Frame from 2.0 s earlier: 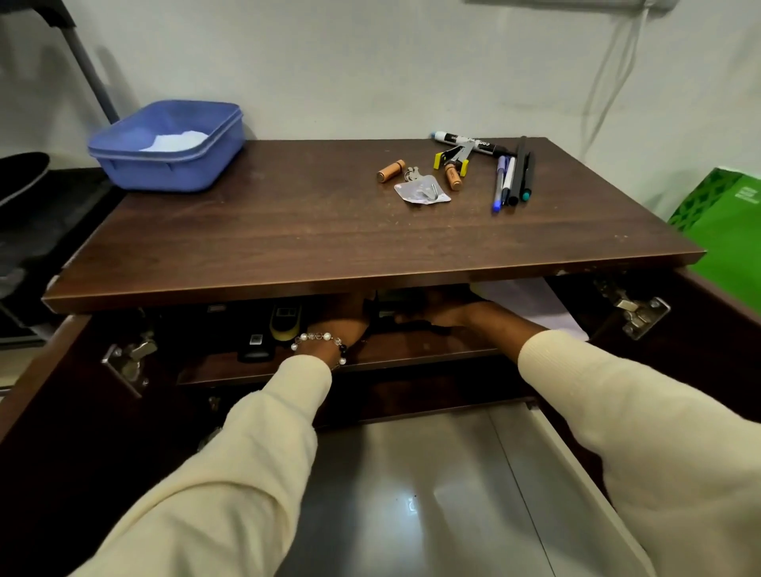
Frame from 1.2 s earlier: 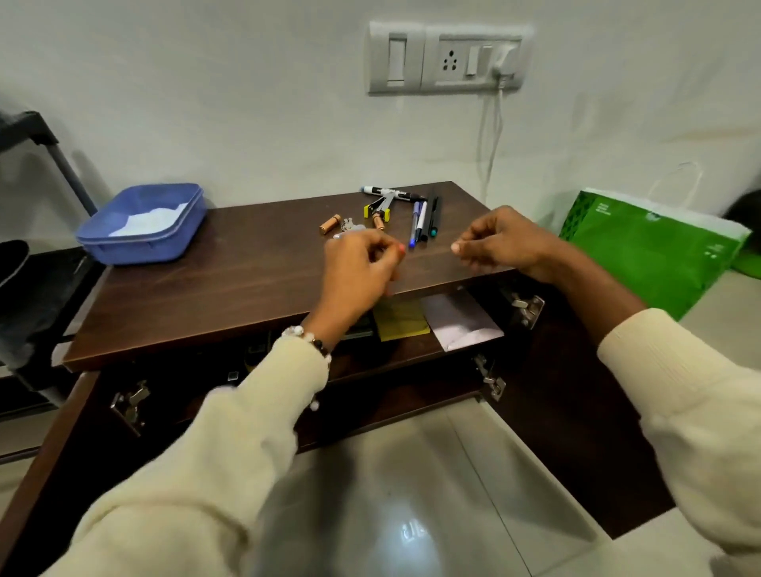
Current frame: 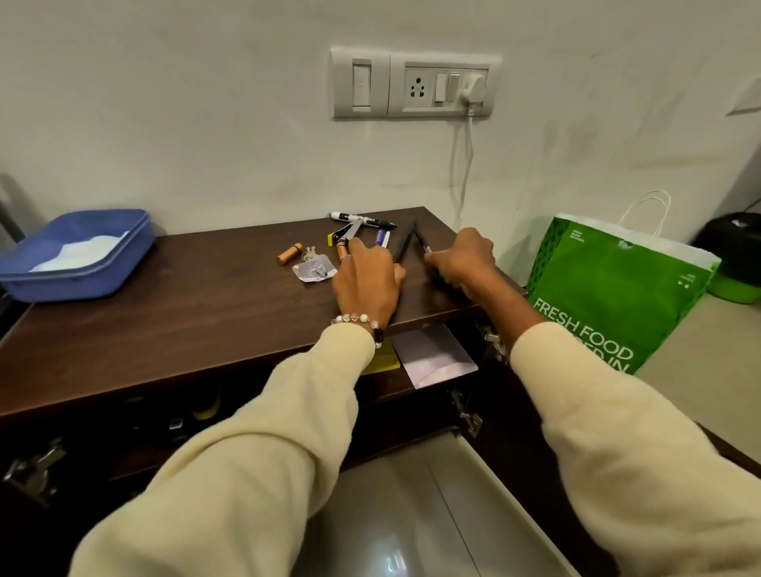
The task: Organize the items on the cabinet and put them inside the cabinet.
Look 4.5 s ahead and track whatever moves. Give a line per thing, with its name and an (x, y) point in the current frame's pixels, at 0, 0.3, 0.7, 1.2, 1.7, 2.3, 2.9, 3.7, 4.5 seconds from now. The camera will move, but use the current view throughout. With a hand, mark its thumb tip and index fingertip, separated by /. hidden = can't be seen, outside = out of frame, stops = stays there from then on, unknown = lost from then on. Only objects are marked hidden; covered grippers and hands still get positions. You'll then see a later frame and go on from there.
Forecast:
long black pen: (405, 244) (411, 221) (476, 351) (380, 474) hidden hidden hidden hidden hidden
black pen with teal end: (424, 247) (460, 260) (484, 388) (444, 476) hidden hidden hidden hidden hidden
white pen with dark cap: (385, 242) (385, 242) (385, 242) (385, 242) (385, 242) (385, 242) (385, 242) (383, 248) (422, 265)
left hand: (395, 259)/(376, 262) (383, 265)/(385, 298) (417, 442)/(415, 428) (375, 537)/(389, 545) (409, 418)/(403, 430) (421, 447)/(410, 422) (410, 414)/(411, 424) (383, 270)/(363, 276) (359, 270)/(349, 278)
right hand: (423, 255)/(446, 254) (457, 285)/(459, 293) (462, 431)/(456, 429) (445, 509)/(449, 519) (421, 407)/(425, 409) (443, 428)/(438, 428) (454, 390)/(448, 384) (368, 247)/(384, 266) (424, 269)/(437, 278)

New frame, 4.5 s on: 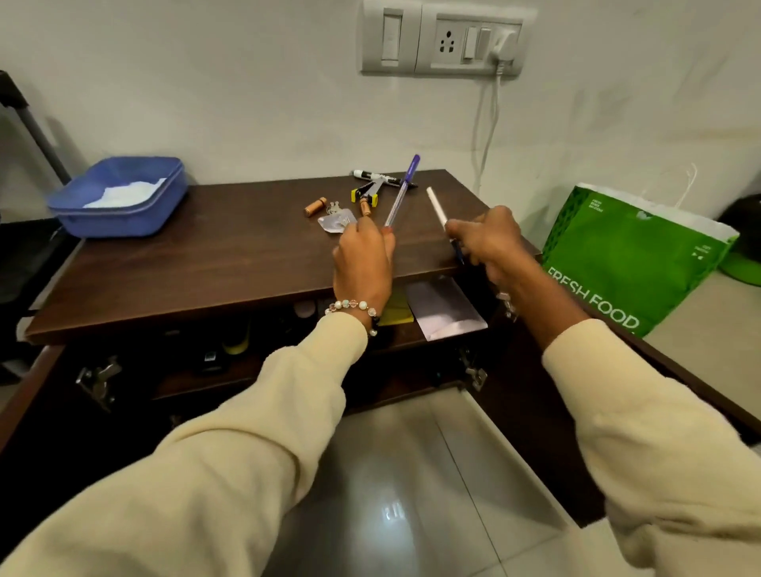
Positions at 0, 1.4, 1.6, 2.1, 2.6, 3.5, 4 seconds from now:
clear pen with purple cap: (402, 192) hidden hidden (405, 383) stops
white pen with dark cap: (444, 221) (414, 365) stops
copper battery: (365, 207) (365, 207) (365, 207) (365, 207) (365, 207) (370, 205) (407, 226)
left hand: (384, 222)/(374, 230) (398, 389)/(397, 390) (401, 394)/(403, 393) (394, 384)/(401, 383) (365, 224)/(368, 234) (303, 205)/(298, 214) (312, 217)/(323, 211)
right hand: (444, 225)/(456, 235) (410, 372)/(421, 357) (427, 358)/(428, 354) (423, 392)/(428, 393) (394, 247)/(398, 256) (369, 199)/(379, 221) (407, 233)/(397, 234)

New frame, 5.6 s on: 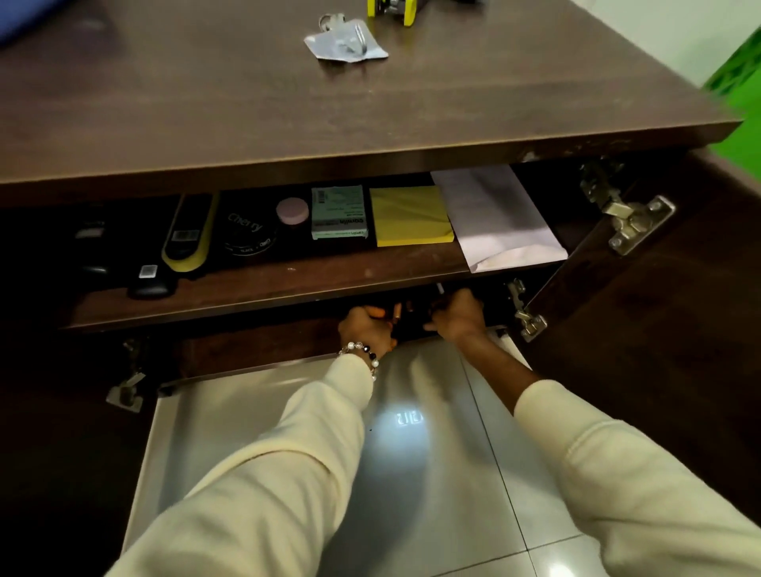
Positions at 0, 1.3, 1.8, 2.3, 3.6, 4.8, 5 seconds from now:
silver blister pack: (346, 43) (346, 24) outside outside (355, 312) stops
left hand: (387, 321)/(386, 317) outside (330, 9)/(337, 8) outside (327, 321)/(325, 321) (338, 29)/(332, 30) (366, 23)/(329, 1)
right hand: (432, 315)/(429, 312) (318, 38)/(371, 36) outside outside (357, 321)/(369, 309) (428, 15)/(428, 12) (463, 10)/outside

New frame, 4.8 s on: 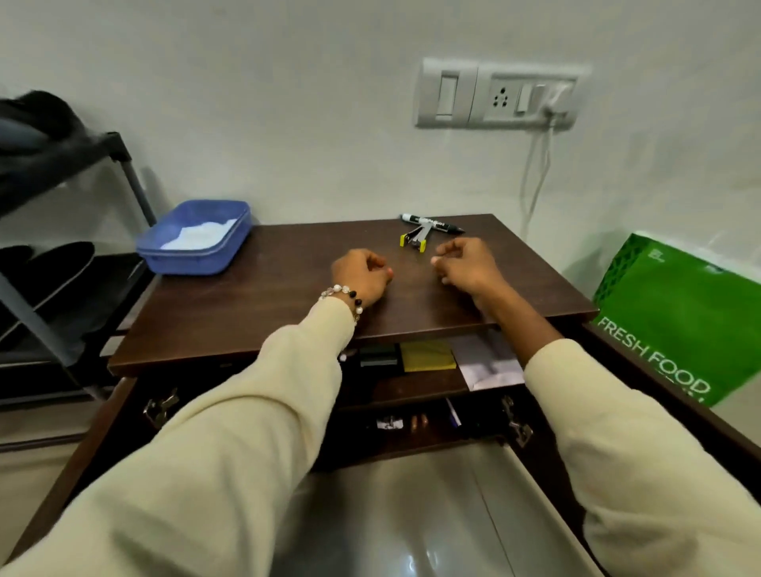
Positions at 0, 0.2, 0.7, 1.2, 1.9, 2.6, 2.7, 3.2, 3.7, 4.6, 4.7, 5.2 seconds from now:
yellow and silver stapler: (415, 237) (415, 237) (417, 235) (386, 243) (374, 451) (319, 433) (324, 435) (330, 438) stops
white marker with black cap: (430, 224) (430, 224) (433, 221) (464, 217) (403, 451) (348, 425) (346, 424) (340, 430) stops
light blue pen: hidden hidden hidden (434, 223) (434, 223) (434, 223) (434, 223) (434, 223) (434, 223) (428, 227) (426, 231) (364, 308)
left hand: (391, 267)/(387, 265) (402, 256)/(381, 243) (428, 243)/(401, 242) (396, 238)/(387, 259) (370, 469)/(365, 456) (336, 435)/(318, 437) (337, 438)/(318, 436) (316, 437)/(317, 436) (379, 343)/(383, 362) (354, 260)/(357, 258) (353, 259)/(359, 257) (292, 352)/(310, 372)
right hand: (434, 259)/(434, 258) (451, 247)/(463, 238) (447, 231)/(451, 229) (459, 244)/(458, 237) (406, 484)/(393, 474) (343, 435)/(349, 438) (344, 429)/(351, 431) (367, 448)/(362, 450) (417, 342)/(416, 348) (454, 230)/(453, 227) (449, 237)/(452, 233) (356, 356)/(348, 344)

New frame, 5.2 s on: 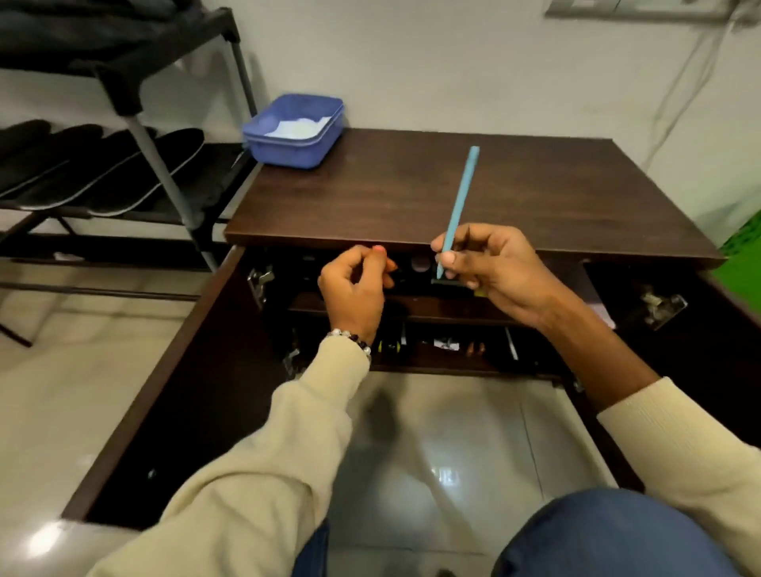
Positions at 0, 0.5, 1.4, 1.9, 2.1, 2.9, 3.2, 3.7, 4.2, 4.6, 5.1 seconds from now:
light blue pen: (458, 212) (365, 370) (360, 347) hidden hidden hidden hidden hidden hidden hidden hidden
dark brown cabinet door: (196, 387) (196, 387) (196, 387) (196, 387) (182, 418) (328, 378) (332, 338) (340, 318) (324, 311) stops
dark brown cabinet door: (702, 357) (702, 357) (702, 357) (702, 357) (702, 357) (702, 357) (702, 357) (702, 357) (725, 441) (663, 448) (538, 360)
left hand: (377, 249)/(392, 269) (339, 353)/(348, 357) (339, 341)/(345, 337) (305, 253)/(315, 253) (211, 285)/(219, 263) (322, 288)/(306, 285) (327, 279)/(320, 265) (381, 275)/(367, 269) (630, 371)/(634, 367) (653, 389)/(650, 387) (503, 323)/(512, 286)
right hand: (440, 261)/(434, 248) (372, 394)/(374, 392) (382, 358)/(379, 364) (298, 339)/(296, 344) (197, 332)/(224, 331) (328, 326)/(348, 322) (370, 282)/(376, 267) (464, 279)/(452, 272) (746, 396)/outside (708, 385)/outside (565, 284)/(577, 302)

